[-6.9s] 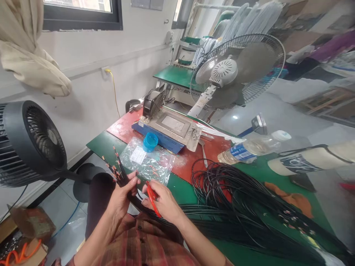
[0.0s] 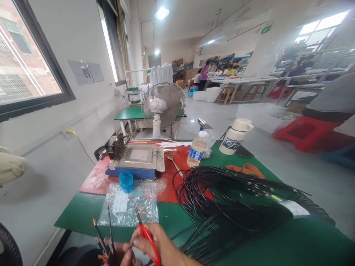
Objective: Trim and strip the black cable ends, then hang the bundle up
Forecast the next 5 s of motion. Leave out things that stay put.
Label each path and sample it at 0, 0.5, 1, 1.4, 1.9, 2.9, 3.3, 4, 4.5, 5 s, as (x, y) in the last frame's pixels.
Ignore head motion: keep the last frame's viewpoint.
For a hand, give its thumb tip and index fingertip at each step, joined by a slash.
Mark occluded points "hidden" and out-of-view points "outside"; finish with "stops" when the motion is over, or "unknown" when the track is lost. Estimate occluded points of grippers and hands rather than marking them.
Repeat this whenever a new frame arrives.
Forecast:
red-handled scissors: (146, 236) (150, 255) (150, 245) (151, 242) (141, 229) (137, 233) (137, 233) (138, 236) (130, 262) (137, 237)
bundle of black cables: hidden (201, 243) (205, 239) (207, 239) (202, 243) (200, 247) (201, 245) (200, 247) (200, 252) (204, 255)
right hand: (140, 244)/(140, 245) (146, 255)/(159, 255) (148, 243)/(166, 243) (151, 239)/(167, 239) (136, 226)/(144, 239) (134, 230)/(141, 244) (134, 231)/(143, 243) (133, 234)/(140, 245) (136, 256)/(132, 254) (140, 230)/(136, 231)

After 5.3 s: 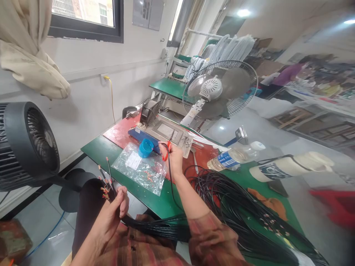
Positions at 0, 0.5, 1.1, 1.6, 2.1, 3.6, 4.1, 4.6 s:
red-handled scissors: (168, 149) (156, 144) (183, 123) (175, 124) (175, 123) (175, 123) hidden hidden
bundle of black cables: (175, 228) (168, 226) (178, 222) (180, 221) (182, 221) (181, 222) (181, 224) (172, 224)
single black cable: (171, 185) (163, 178) (189, 162) (184, 153) (184, 152) (184, 152) hidden hidden
left hand: (130, 189)/(134, 192) (133, 189)/(135, 191) (135, 192)/(135, 184) (135, 191)/(135, 186) (131, 189)/(130, 180) (128, 185)/(127, 185) (129, 188)/(128, 187) (131, 193)/(129, 189)
right hand: (167, 146)/(165, 144) (159, 146)/(157, 146) (183, 121)/(183, 126) (176, 121)/(177, 126) stops

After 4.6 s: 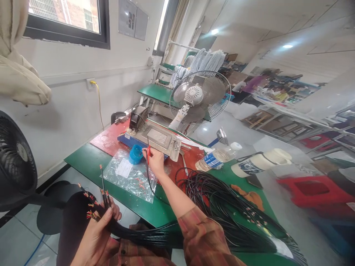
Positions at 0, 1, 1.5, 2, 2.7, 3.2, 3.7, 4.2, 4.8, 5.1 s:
red-handled scissors: hidden (174, 164) (261, 184) (188, 183) (144, 213) (146, 212) (149, 209) (149, 194) (139, 198) (140, 196)
bundle of black cables: (166, 236) (173, 237) hidden hidden (199, 231) (199, 231) (201, 230) (199, 232) (196, 235) (196, 233)

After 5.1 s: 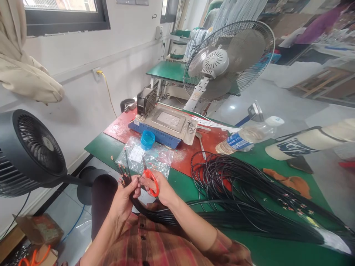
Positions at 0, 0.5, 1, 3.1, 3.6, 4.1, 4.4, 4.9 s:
red-handled scissors: (150, 179) (150, 181) (149, 182) (157, 135) (161, 130) (177, 107) stops
bundle of black cables: (208, 215) (211, 216) (209, 215) (178, 218) (178, 216) (186, 215) stops
single black cable: hidden hidden hidden (167, 164) (171, 159) (190, 145) stops
left hand: (146, 178)/(146, 184) (147, 180)/(146, 186) (146, 179)/(145, 187) (132, 182)/(136, 174) (130, 183)/(137, 174) (134, 184)/(141, 179) stops
right hand: (147, 180)/(149, 185) (146, 181)/(149, 186) (146, 183)/(149, 188) (160, 135)/(160, 139) (163, 130)/(160, 131) (180, 108)/(180, 110) stops

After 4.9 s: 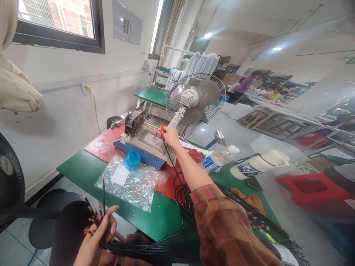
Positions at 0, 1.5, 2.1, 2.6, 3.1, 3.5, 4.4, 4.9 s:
red-handled scissors: (163, 131) (162, 131) (162, 131) (162, 134) (147, 161) (152, 163) hidden hidden
bundle of black cables: (172, 248) (172, 248) (171, 248) (174, 249) (167, 253) (164, 253) (133, 258) (114, 261)
single black cable: (174, 167) (173, 168) (172, 168) (168, 171) (148, 189) (149, 192) hidden hidden
left hand: (115, 215)/(123, 208) (113, 214)/(123, 206) (114, 214)/(123, 206) (112, 214)/(123, 204) (115, 222)/(120, 210) (117, 228)/(119, 212) unknown
right hand: (165, 132)/(165, 134) (164, 132)/(165, 134) (164, 132)/(165, 135) (165, 134)/(165, 135) (149, 160)/(147, 159) (150, 161)/(149, 160) unknown

